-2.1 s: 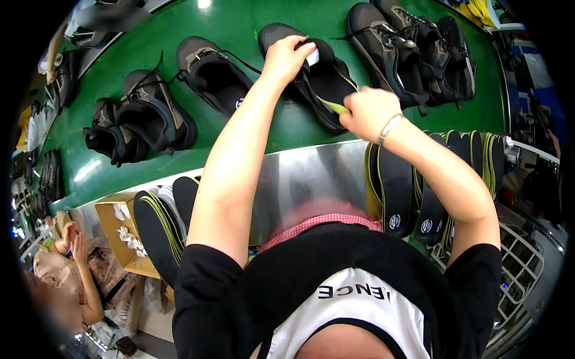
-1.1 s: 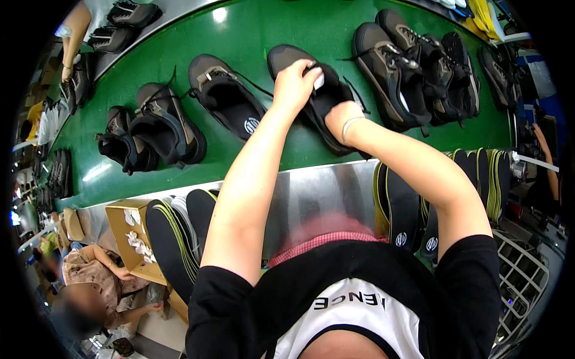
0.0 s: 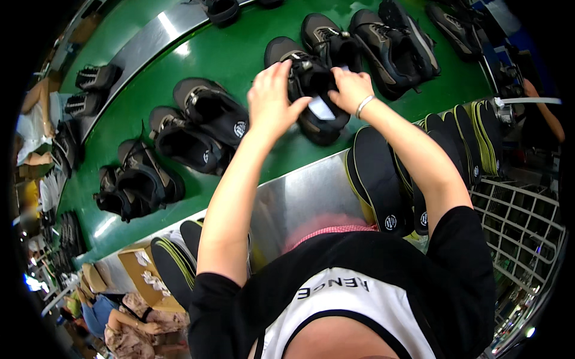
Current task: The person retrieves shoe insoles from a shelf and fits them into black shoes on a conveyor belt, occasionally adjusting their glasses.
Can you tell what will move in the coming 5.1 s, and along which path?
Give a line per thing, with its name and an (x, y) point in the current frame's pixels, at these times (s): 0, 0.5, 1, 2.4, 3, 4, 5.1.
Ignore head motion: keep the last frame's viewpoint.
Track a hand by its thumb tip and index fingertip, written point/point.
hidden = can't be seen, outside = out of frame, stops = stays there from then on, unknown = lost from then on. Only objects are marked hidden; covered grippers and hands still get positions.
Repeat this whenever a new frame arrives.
black and brown shoe: (307, 90) (297, 103) (291, 107) (281, 109) (283, 109) (275, 115) (217, 102)
black and brown shoe: (332, 49) (316, 71) stops
black insole with yellow edge: hidden hidden hidden (332, 127) (306, 122) (295, 130) hidden
left hand: (306, 98)/(288, 62) (298, 78)/(291, 70) (292, 75)/(290, 75) (285, 72)/(280, 70) (280, 75)/(275, 76) (280, 81)/(275, 80) (294, 86)/(287, 68)
right hand: (333, 91)/(335, 78) (322, 37)/(311, 32) (295, 82)/(290, 67) (366, 155)/(373, 153) (321, 155)/(329, 127) (300, 131)/(299, 128) (419, 182)/(439, 171)

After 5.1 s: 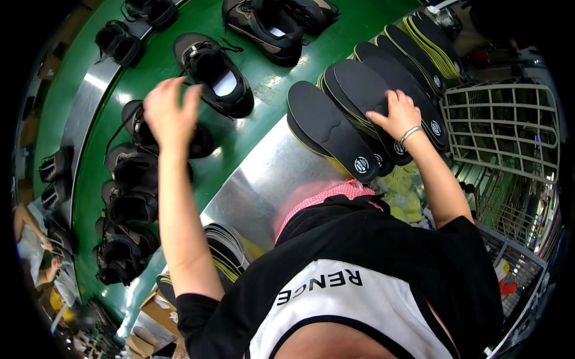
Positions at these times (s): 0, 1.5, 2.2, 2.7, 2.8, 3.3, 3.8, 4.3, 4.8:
black and brown shoe: (214, 75) (220, 94) (220, 98) (211, 101) (211, 101) (187, 119) (173, 125) stops
black and brown shoe: (310, 13) (310, 13) (310, 13) (310, 13) (310, 13) outside outside outside outside
black insole with yellow edge: (370, 101) (244, 99) (243, 105) (225, 104) (222, 110) (191, 125) (182, 144) stops
left hand: (195, 90)/(182, 79) (201, 71)/(199, 72) (199, 75)/(194, 75) (194, 76)/(191, 76) (191, 81)/(188, 81) (159, 118)/(153, 100) unknown
right hand: (371, 116)/(389, 95) (256, 123)/(261, 97) (236, 116)/(243, 107) (246, 127)/(246, 124) (248, 135)/(251, 128) outside (277, 22)/(292, 10) (290, 13)/(295, 1) outside

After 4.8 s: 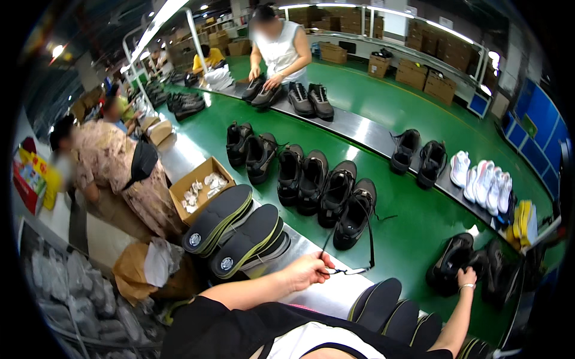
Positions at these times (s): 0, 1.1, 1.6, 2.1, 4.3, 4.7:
black and brown shoe: (474, 267) (450, 263) stops
black-framed glasses: (347, 267) (299, 331) (212, 318) (212, 308) (231, 257) (231, 257)
left hand: (327, 269)/(329, 262) (302, 309)/(304, 311) (230, 317)/(228, 311) (217, 315)/(219, 295) (108, 288)/(97, 238) (98, 285)/(71, 242)
right hand: (459, 270)/(467, 269) (315, 339)/(314, 320) (245, 326)/(243, 318) (252, 318)/(251, 313) (286, 252)/(272, 236) (221, 254)/(201, 228)

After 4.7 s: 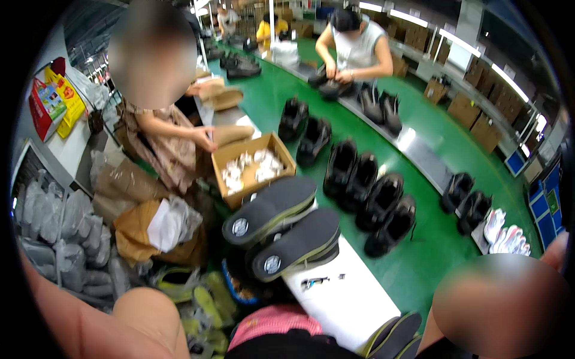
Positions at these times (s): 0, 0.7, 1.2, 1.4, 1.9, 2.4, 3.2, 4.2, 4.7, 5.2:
black-framed glasses: (322, 281) (321, 282) (302, 229) (309, 226) (324, 210) stops
bundle of black and yellow insoles: hidden hidden hidden hidden hidden (172, 273) (172, 273) (172, 273) (173, 273) (167, 261)
left hand: outside/(77, 296) (230, 276)/(218, 256) (211, 340)/(205, 337) (219, 336)/(212, 334) (223, 329)/(220, 327) (203, 354)/(205, 355) (176, 291)/(172, 282) (177, 290)/(177, 287) (155, 274)/(154, 275) (167, 277)/(164, 277)
right hand: (458, 322)/(481, 301) (342, 287)/(338, 279) (325, 224)/(316, 214) (333, 223)/(324, 209) (312, 320)/(305, 314) (263, 346)/(264, 344) (185, 274)/(184, 271) (190, 288)/(187, 281) (188, 275)/(184, 266) (184, 268)/(183, 261)

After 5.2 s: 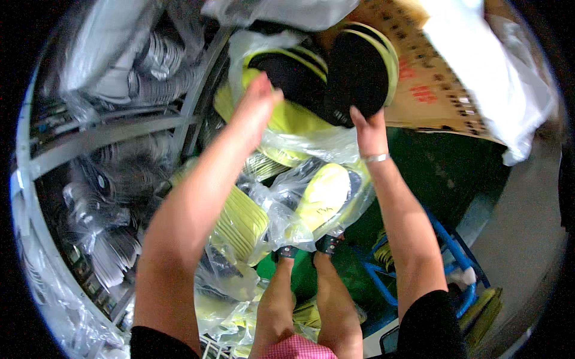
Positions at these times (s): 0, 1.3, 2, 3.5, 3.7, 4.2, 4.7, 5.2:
bundle of black and yellow insoles: (361, 74) hidden hidden outside outside outside hidden outside

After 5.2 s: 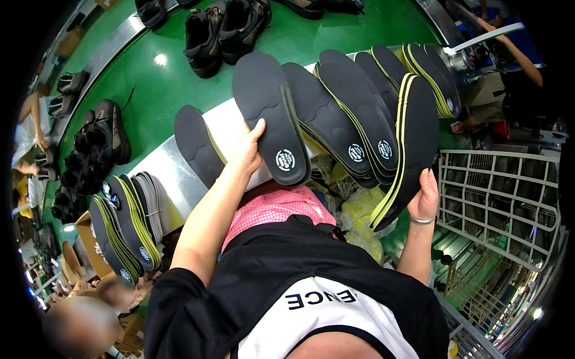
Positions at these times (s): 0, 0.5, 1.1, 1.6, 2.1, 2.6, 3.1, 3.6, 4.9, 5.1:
bundle of black and yellow insoles: (409, 148) (371, 131) (387, 114) (390, 111) (395, 113) (368, 125) (379, 131) (296, 89) hidden hidden
stack of black insoles: (270, 118) (258, 135) (258, 137) (258, 138) (248, 138) (266, 146) (317, 98) (280, 121) hidden hidden
left hand: (264, 120)/(261, 111) (261, 148)/(246, 134) (262, 147)/(250, 136) (260, 147)/(253, 135) (251, 150)/(246, 134) (265, 157)/(257, 142) (309, 105)/(304, 96) (246, 142)/(226, 128) (255, 294)/(256, 293) (246, 296)/(245, 296)
right hand: (425, 169)/(416, 152) (383, 115)/(376, 119) (397, 100)/(389, 106) (402, 97)/(391, 103) (412, 105)/(397, 106) (381, 111)/(376, 116) (404, 120)/(390, 118) (327, 105)/(317, 97) (238, 274)/(235, 273) (239, 273)/(237, 273)

